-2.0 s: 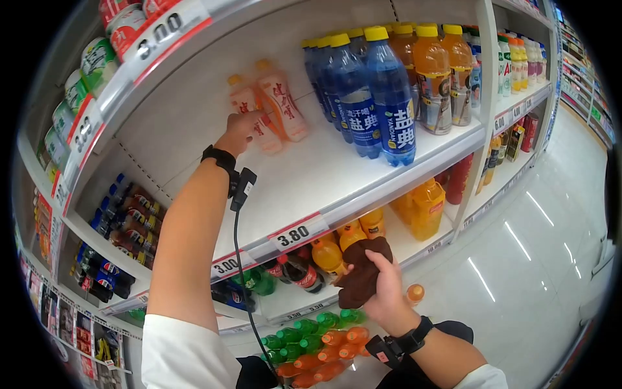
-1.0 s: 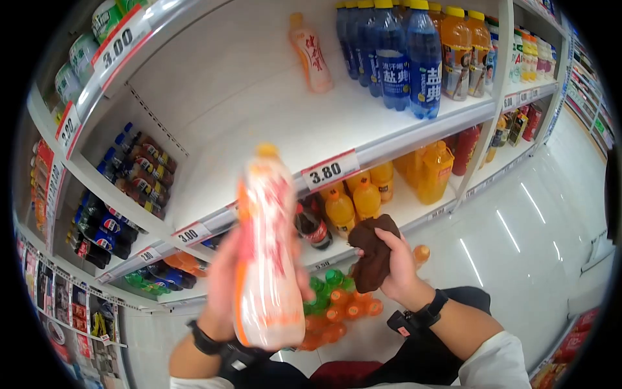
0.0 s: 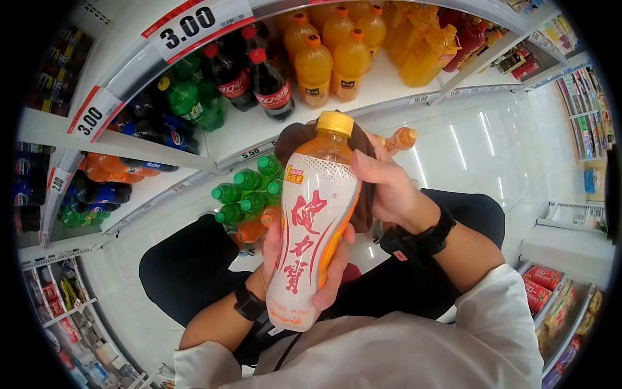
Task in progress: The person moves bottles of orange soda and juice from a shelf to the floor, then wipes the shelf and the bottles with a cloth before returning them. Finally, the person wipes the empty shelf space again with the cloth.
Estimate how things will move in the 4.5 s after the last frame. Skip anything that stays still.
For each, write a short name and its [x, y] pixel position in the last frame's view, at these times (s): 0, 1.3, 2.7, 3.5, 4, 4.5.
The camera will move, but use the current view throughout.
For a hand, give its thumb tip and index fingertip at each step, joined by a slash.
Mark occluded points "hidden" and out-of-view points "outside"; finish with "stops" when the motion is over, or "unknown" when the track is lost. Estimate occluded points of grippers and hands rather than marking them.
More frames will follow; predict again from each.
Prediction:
brown cleaning cloth: [358, 170] [351, 148] [419, 163] [380, 178] [365, 155] [354, 141]
orange soda bottle with white label and yellow cap: [311, 224] [316, 191] [405, 186] [367, 184] [379, 180] [390, 175]
left hand: [255, 216]/[349, 235] [333, 211]/[314, 176] [365, 265]/[371, 236] [360, 257]/[365, 238] [377, 159]/[383, 130] unknown
right hand: [356, 155]/[317, 126] [336, 132]/[334, 112] [420, 178]/[413, 158] [380, 181]/[379, 175] [364, 167]/[362, 145] [354, 157]/[353, 122]

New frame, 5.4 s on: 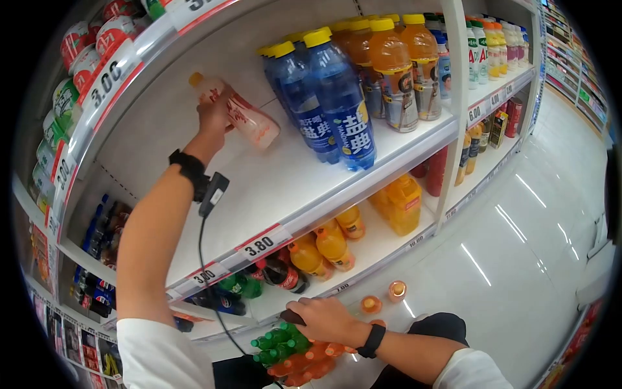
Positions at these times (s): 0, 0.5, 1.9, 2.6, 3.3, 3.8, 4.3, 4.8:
brown cleaning cloth: [293, 317] [292, 329] [265, 337] [276, 334] [354, 331] [404, 315] [396, 311] [330, 302]
orange soda bottle with white label and yellow cap: [238, 113] [221, 333] [282, 371] [282, 348] [329, 352] [386, 327] [389, 322] [377, 328]
left hand: [231, 85]/[221, 97] [184, 294]/[236, 301] [281, 353]/[297, 354] [291, 361]/[275, 344] [283, 364]/[273, 347] [276, 364]/[271, 351] stops
right hand: [300, 322]/[295, 308] [279, 321]/[279, 305] [270, 347]/[256, 336] [264, 332]/[268, 321] [356, 349]/[349, 330] [398, 319]/[392, 311] [395, 313]/[392, 306] [316, 292]/[332, 272]

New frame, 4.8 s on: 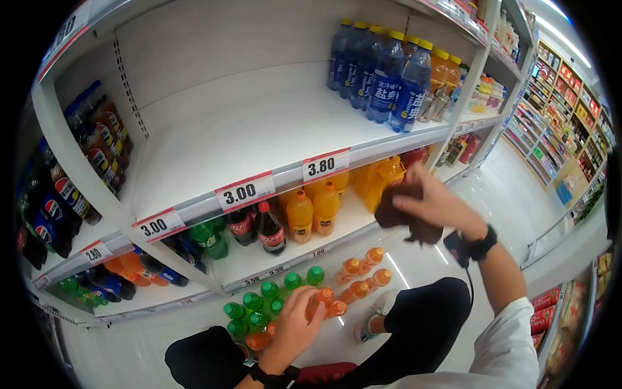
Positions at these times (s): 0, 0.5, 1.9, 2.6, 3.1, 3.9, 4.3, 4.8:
brown cleaning cloth: [406, 211] [364, 127] [358, 135] [326, 106] [330, 98] [244, 132] [370, 130] [450, 146]
left hand: [321, 303]/[317, 291] [325, 288]/[321, 274] [359, 130]/[356, 119] [324, 102]/[328, 96] [339, 110]/[335, 96] [245, 126]/[238, 123] [361, 109]/[363, 90] [364, 255]/[360, 238]
right hand: [397, 202]/[409, 186] [365, 95]/[371, 84] [387, 158]/[396, 142] [373, 162]/[377, 137] [372, 161]/[375, 139] [403, 163]/[407, 153] [407, 181]/[406, 147] [456, 139]/[455, 137]

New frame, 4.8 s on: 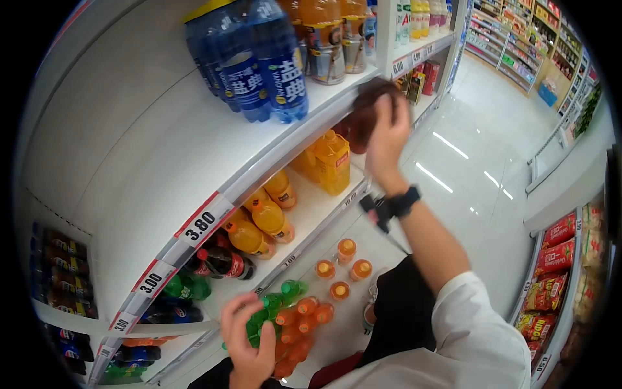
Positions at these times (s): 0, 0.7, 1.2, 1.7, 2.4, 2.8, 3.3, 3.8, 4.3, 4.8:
brown cleaning cloth: [372, 110] [359, 84] [360, 101] [305, 147] [324, 136] [269, 171] [254, 186] [322, 130] [306, 145] [261, 189]
left hand: [270, 321]/[260, 304] [247, 352]/[242, 344] [229, 376]/[224, 368] [242, 373]/[237, 368] [244, 358]/[240, 352] [254, 351]/[251, 345] [257, 346]/[255, 340] [257, 346]/[255, 341] [254, 355]/[252, 350] [253, 359]/[250, 352]
right hand: [377, 97]/[378, 91] [344, 85]/[352, 75] [348, 91]/[351, 88] [293, 154]/[300, 134] [310, 134]/[317, 118] [264, 183]/[261, 165] [253, 204]/[244, 187] [309, 134]/[321, 115] [290, 148]/[302, 127] [247, 202]/[246, 182]

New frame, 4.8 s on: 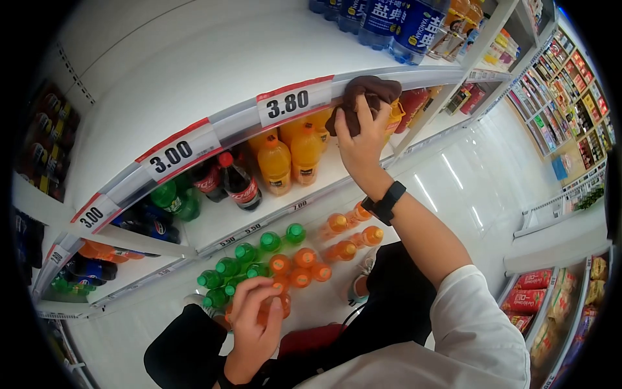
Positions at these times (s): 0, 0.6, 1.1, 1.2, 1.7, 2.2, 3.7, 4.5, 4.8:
brown cleaning cloth: [364, 102] [328, 116] [259, 138] [246, 143] [151, 194] [114, 274] [282, 21] [305, 26] [342, 38]
left hand: [276, 300]/[276, 290] [272, 300]/[273, 293] [273, 302]/[273, 291] [273, 303]/[275, 294] [229, 344]/[224, 336] [178, 335]/[167, 329] [295, 19]/[287, 13] [318, 29]/[305, 20] [349, 54]/[347, 38]
right hand: [339, 110]/[353, 88] [298, 133]/[312, 103] [239, 169]/[230, 143] [229, 177]/[217, 151] [153, 219]/[129, 202] [124, 286]/[106, 264] [304, 241]/[298, 235] [305, 252]/[299, 248] [306, 257]/[300, 254]

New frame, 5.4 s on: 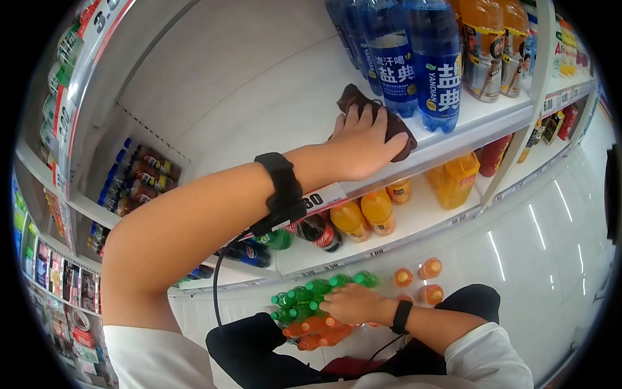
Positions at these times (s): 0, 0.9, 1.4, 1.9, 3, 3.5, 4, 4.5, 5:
brown cleaning cloth: [379, 122] [239, 178] [323, 127] [227, 159] [213, 162] [198, 176] [259, 128] [351, 113] [197, 191]
left hand: [396, 139]/[381, 112] [251, 176]/[252, 150] [345, 133]/[347, 107] [243, 141]/[236, 132] [218, 162]/[219, 158] [205, 170]/[206, 167] [276, 121]/[274, 108] [352, 130]/[347, 127] [209, 190]/[207, 174]
right hand: [335, 310]/[334, 306] [341, 295]/[335, 290] [331, 206]/[311, 186] [344, 215]/[321, 193] [327, 203]/[310, 187] [329, 202]/[309, 186] stops

